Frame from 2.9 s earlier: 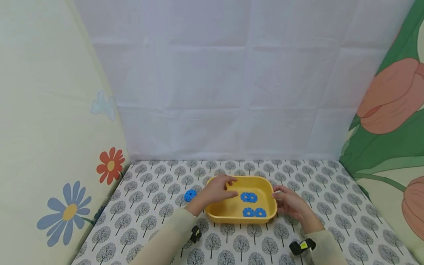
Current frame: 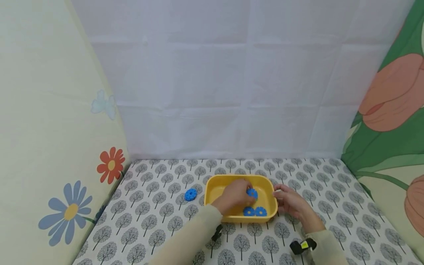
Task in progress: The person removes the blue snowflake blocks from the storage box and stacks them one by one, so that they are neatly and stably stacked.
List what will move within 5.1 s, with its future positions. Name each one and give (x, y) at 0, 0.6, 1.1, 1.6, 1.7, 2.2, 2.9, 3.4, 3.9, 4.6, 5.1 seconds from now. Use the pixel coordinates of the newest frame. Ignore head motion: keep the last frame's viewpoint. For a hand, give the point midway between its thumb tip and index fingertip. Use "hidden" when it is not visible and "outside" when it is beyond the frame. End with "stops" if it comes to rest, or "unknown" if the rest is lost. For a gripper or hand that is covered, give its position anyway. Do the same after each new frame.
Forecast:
blue snowflake block: (252, 194) (244, 186) (236, 184) (223, 183) (220, 183) (208, 183) (195, 183) (191, 189) (189, 192) stops
left hand: (240, 195) (232, 187) (224, 184) (211, 182) (208, 182) (196, 182) (183, 182) (179, 187) stops

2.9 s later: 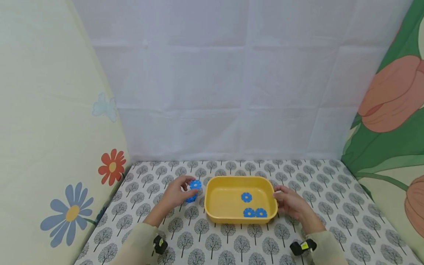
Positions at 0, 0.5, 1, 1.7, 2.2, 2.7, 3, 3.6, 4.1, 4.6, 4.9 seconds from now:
blue snowflake block: (195, 185) (191, 190) (190, 193) stops
left hand: (183, 184) (180, 188) (179, 192) (180, 193) (179, 191) (191, 181) (202, 180) (220, 184) (229, 188) (234, 193) (233, 195)

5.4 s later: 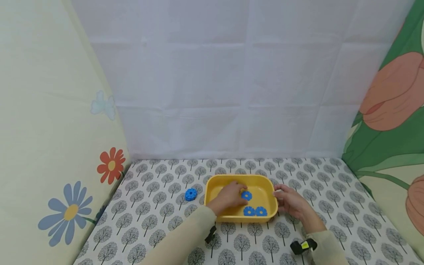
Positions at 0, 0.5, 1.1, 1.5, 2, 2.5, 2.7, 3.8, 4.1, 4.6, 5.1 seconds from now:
blue snowflake block: (246, 196) (246, 196) (246, 196) (246, 196) (246, 195) (246, 190) (240, 189) (203, 185) (196, 185) (189, 188) (190, 192)
left hand: (234, 194) (234, 196) (234, 196) (234, 197) (234, 196) (233, 190) (228, 188) (192, 183) (184, 184) (177, 186) (179, 190)

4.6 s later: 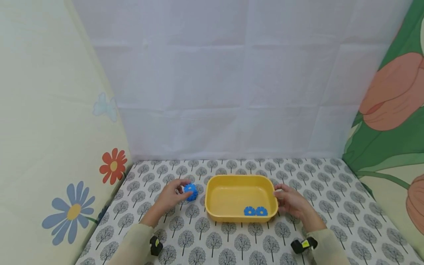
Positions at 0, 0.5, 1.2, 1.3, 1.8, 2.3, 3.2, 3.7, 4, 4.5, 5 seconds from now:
left hand: (178, 186) (180, 190) (181, 191) (181, 191) (188, 180) (213, 183) (235, 197) (237, 208) stops

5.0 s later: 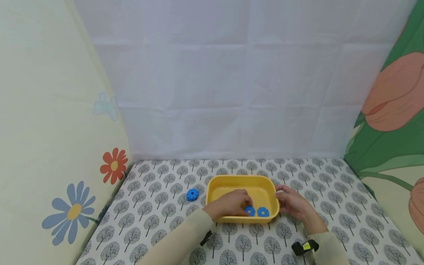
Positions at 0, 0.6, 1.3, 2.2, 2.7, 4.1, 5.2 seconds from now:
blue snowflake block: (250, 211) (246, 200) (228, 188) (201, 185) (193, 188) (192, 193) hidden
left hand: (237, 211) (234, 201) (216, 189) (190, 184) (183, 187) (180, 192) (204, 180)

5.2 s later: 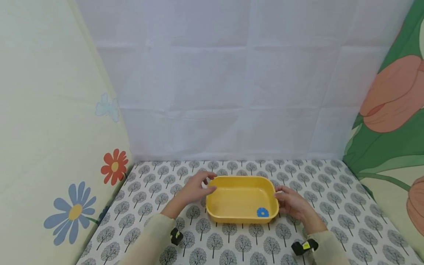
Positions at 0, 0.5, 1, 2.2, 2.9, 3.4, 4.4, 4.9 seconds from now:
blue snowflake block: (262, 212) (262, 212) (262, 212) (262, 212) (262, 212) (257, 204) (236, 188) (220, 185)
left hand: (203, 180) (223, 187) (236, 195) (248, 211) (248, 211) (244, 205) (222, 188) (206, 185)

